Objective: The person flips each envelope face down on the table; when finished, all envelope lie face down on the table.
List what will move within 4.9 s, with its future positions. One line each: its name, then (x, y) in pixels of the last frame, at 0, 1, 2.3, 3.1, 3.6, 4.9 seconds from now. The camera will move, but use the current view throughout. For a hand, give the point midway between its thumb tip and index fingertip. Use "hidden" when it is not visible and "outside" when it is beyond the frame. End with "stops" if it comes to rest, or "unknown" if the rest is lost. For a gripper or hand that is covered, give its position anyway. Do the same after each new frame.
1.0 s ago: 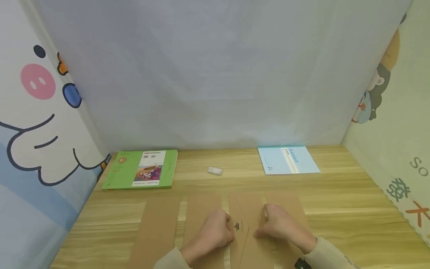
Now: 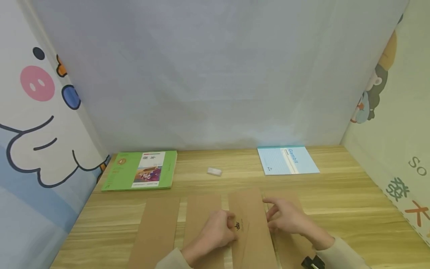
brown kraft envelope: (251, 229) (249, 226) (241, 226) (236, 226) (240, 226) (245, 229)
left hand: (231, 222) (238, 217) (235, 205) (231, 204) (229, 208) (224, 223)
right hand: (260, 207) (252, 210) (237, 220) (236, 221) (239, 219) (252, 219)

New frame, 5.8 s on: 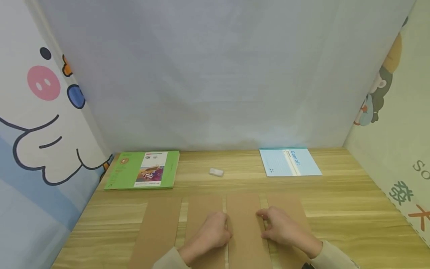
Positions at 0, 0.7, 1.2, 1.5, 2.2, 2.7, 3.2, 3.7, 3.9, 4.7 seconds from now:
brown kraft envelope: (292, 229) (292, 229) (292, 229) (292, 229) (292, 229) (294, 230) (295, 231) (300, 230) (302, 229) (299, 227)
left hand: (223, 225) (233, 222) (257, 229) (266, 242) (267, 239) (270, 240) (272, 239) (271, 239) (275, 236) (283, 225)
right hand: (254, 220) (263, 216) (281, 216) (290, 220) (299, 223) (299, 223) (300, 220) (305, 213) (305, 209) (298, 210)

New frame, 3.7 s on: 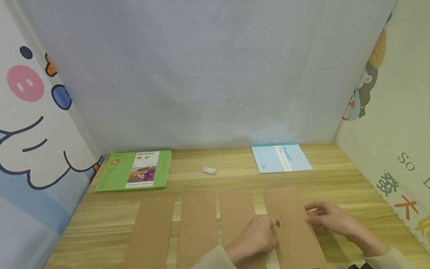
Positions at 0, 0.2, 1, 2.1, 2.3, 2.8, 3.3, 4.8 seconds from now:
brown kraft envelope: (292, 225) (294, 224) (291, 222) (284, 220) (283, 220) (284, 223) stops
left hand: (264, 235) (268, 231) (275, 221) (276, 212) (277, 210) (275, 216) (270, 213) (260, 226)
right hand: (297, 208) (297, 204) (290, 206) (276, 212) (278, 212) (278, 213) (285, 212) (283, 212)

